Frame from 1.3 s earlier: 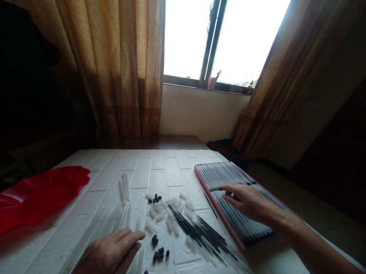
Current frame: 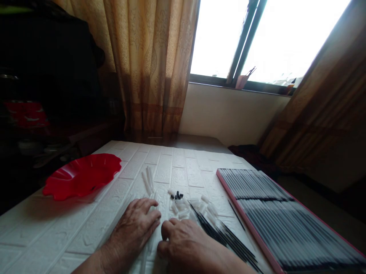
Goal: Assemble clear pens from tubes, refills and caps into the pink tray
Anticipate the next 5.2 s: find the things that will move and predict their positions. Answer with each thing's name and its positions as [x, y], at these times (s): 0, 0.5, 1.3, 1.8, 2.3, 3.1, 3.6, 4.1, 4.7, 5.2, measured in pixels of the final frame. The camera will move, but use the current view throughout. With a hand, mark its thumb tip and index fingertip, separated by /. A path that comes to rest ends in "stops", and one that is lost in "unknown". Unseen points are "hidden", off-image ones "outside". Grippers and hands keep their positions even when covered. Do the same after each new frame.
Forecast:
clear pen tube: hidden [169, 239] [173, 220] [176, 224] [175, 224] [174, 222] [173, 220] [176, 225] stops
thin black ink refill: hidden hidden hidden hidden hidden [211, 207] [225, 210] [177, 224] hidden hidden
left hand: [153, 220]/[160, 221] [159, 217]/[165, 212] [166, 229]/[170, 220] [168, 231]/[175, 224] [171, 231]/[175, 224] unknown
right hand: [163, 259]/[164, 253] [186, 243]/[188, 240] [211, 211]/[209, 216] [213, 227]/[214, 232] [217, 226]/[215, 233] [213, 216]/[206, 212] [226, 210]/[211, 214] [188, 248]/[180, 217] [200, 231]/[194, 232] [201, 225]/[194, 224]

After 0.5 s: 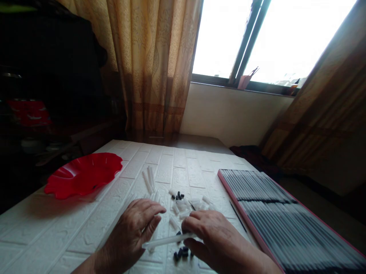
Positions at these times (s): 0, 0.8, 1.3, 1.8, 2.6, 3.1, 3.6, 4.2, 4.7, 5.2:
clear pen tube: [170, 240] [174, 221] [178, 225] [177, 225] [176, 223] [175, 221] [177, 226] stops
thin black ink refill: hidden hidden hidden hidden [213, 208] [228, 212] [179, 225] hidden hidden hidden
left hand: [160, 218]/[167, 212] [167, 230]/[172, 221] [170, 232]/[177, 225] [172, 232]/[176, 225] unknown
right hand: [187, 245]/[189, 242] [212, 212]/[210, 217] [215, 229]/[216, 234] [219, 227]/[216, 235] [215, 218]/[208, 214] [229, 212]/[213, 216] [189, 249]/[182, 218] [201, 233]/[195, 233] [202, 227]/[196, 225] [203, 228]/[195, 225]

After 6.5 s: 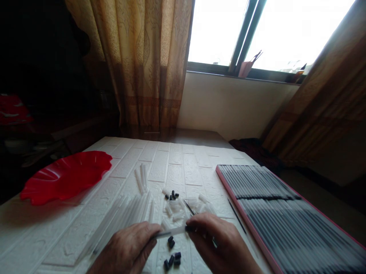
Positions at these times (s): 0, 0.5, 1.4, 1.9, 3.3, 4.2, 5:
left hand: [156, 240]/[166, 233] [154, 243]/[164, 234] [155, 243]/[165, 233] [157, 249]/[168, 241] [157, 245]/[166, 236] [157, 246]/[166, 235] [158, 243]/[169, 238]
right hand: [193, 231]/[187, 231] [192, 231]/[192, 239] [190, 234]/[187, 237] [187, 234]/[196, 253] [192, 237]/[194, 245] [191, 235]/[192, 242] [190, 235]/[200, 256]

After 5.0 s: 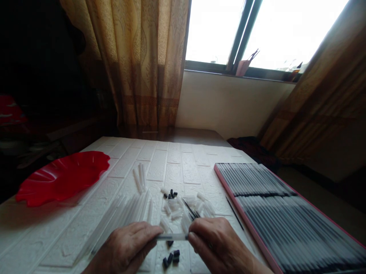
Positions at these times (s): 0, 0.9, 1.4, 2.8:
clear pen tube: [164, 237] [153, 230] [147, 227] [153, 260]
left hand: [156, 242]/[168, 236] [144, 221]/[150, 219] [152, 224]/[153, 240] [162, 264]/[166, 273]
right hand: [188, 233]/[199, 253] [177, 259]/[178, 266] [215, 244]/[216, 249] [197, 254]/[180, 235]

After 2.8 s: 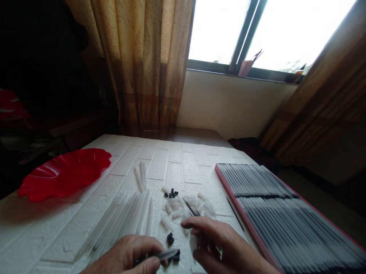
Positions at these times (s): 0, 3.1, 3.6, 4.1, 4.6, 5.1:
clear pen tube: [154, 258] [306, 224] [295, 226] hidden hidden hidden
translucent pen cap: [193, 243] [296, 188] hidden hidden hidden hidden
right hand: [199, 252]/[181, 234] [290, 190]/[281, 175] [277, 200]/[265, 190] [272, 203]/[259, 194] [229, 189]/[221, 185] [167, 195]/[168, 187]

